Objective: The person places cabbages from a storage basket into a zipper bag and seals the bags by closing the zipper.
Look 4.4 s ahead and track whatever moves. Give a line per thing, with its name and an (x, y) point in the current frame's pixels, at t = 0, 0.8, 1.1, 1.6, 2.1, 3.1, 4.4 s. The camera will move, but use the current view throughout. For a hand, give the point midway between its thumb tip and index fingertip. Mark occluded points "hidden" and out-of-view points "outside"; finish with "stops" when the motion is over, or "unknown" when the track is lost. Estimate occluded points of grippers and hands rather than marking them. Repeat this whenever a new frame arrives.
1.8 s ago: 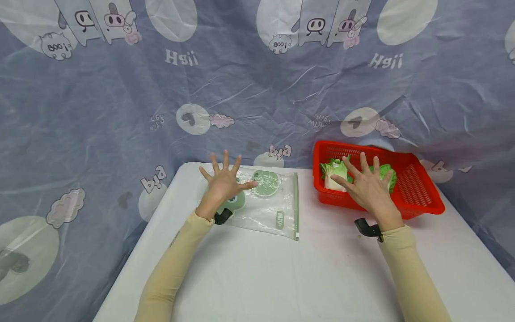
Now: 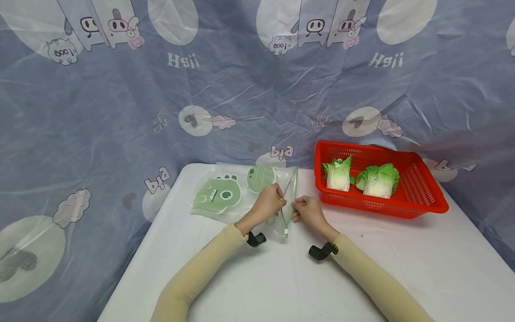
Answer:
slender napa cabbage: (338, 174) (338, 174) (338, 174) (338, 174) (337, 174) (345, 156) (298, 187)
left hand: (289, 200) (278, 186) (282, 189) (285, 194) (286, 196) (284, 189) (285, 186)
right hand: (298, 206) (298, 208) (316, 184) (348, 174) (344, 179) (356, 161) (299, 190)

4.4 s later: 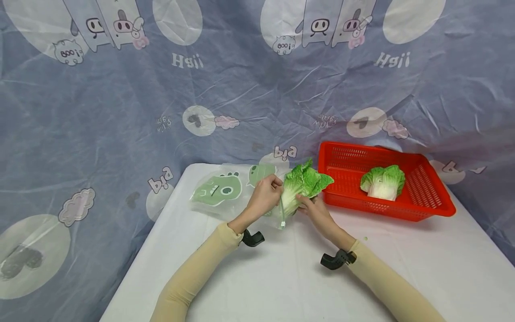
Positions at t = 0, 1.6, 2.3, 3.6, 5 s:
clear zipper bag with green print: (243, 192) (252, 199) (255, 202) (272, 175) (260, 184)
slender napa cabbage: (301, 188) (279, 198) (279, 203) (276, 174) (253, 183)
left hand: (288, 186) (296, 199) (293, 215) (254, 155) (258, 173)
right hand: (303, 192) (292, 209) (320, 201) (328, 152) (304, 158)

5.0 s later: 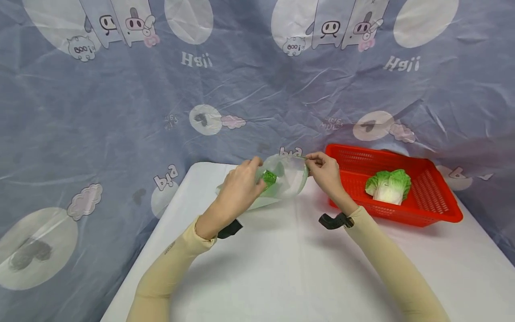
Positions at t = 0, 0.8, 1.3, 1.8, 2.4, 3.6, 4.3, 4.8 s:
clear zipper bag with green print: (267, 184) (280, 203) (283, 209) (282, 210) (283, 209) (279, 204) (270, 201) (274, 206)
slender napa cabbage: (262, 183) (271, 207) stops
broad leafy napa cabbage: (389, 187) (389, 187) (389, 187) (388, 185) (385, 182) (387, 160) (340, 206) (322, 211)
left hand: (266, 173) (316, 212) (316, 228) (315, 231) (316, 230) (315, 206) (315, 192) (318, 197)
right hand: (311, 160) (357, 180) (398, 181) (394, 192) (393, 190) (387, 163) (344, 210) (329, 212)

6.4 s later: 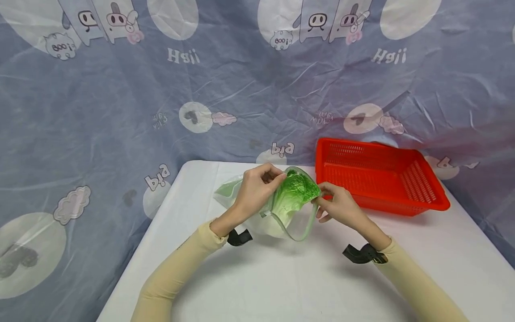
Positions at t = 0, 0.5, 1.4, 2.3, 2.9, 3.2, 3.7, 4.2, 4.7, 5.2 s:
clear zipper bag with green print: (271, 201) (272, 196) (278, 178) (270, 187) (251, 173) (250, 178) (263, 194) (262, 203) (259, 198) (254, 193)
slender napa cabbage: hidden (260, 191) (265, 183) (254, 214) (234, 201) (233, 204) hidden hidden hidden hidden
broad leafy napa cabbage: (290, 199) (295, 197) (286, 173) (274, 190) (253, 176) (253, 181) (266, 192) (267, 202) (266, 204) (258, 199)
left hand: (291, 178) (279, 218) (253, 153) (247, 150) (225, 130) (237, 140) (276, 167) (279, 177) (256, 167) (233, 157)
right hand: (318, 196) (322, 188) (336, 160) (323, 155) (313, 153) (312, 156) (290, 166) (284, 180) (290, 185) (306, 192)

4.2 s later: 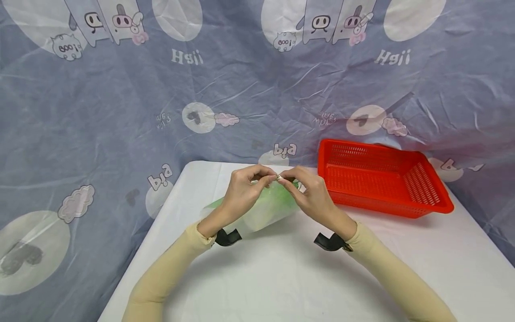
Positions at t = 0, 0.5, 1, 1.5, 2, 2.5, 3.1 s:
clear zipper bag with green print: (264, 204) (261, 198) (256, 194) (256, 193) (255, 195) (253, 182) (244, 163)
broad leafy napa cabbage: (270, 203) (269, 205) (260, 199) (259, 198) (259, 200) (262, 186) (246, 165)
left hand: (282, 178) (258, 167) (235, 157) (229, 156) (227, 159) (223, 141) (217, 144)
right hand: (287, 181) (292, 186) (308, 193) (322, 197) (319, 196) (315, 164) (297, 156)

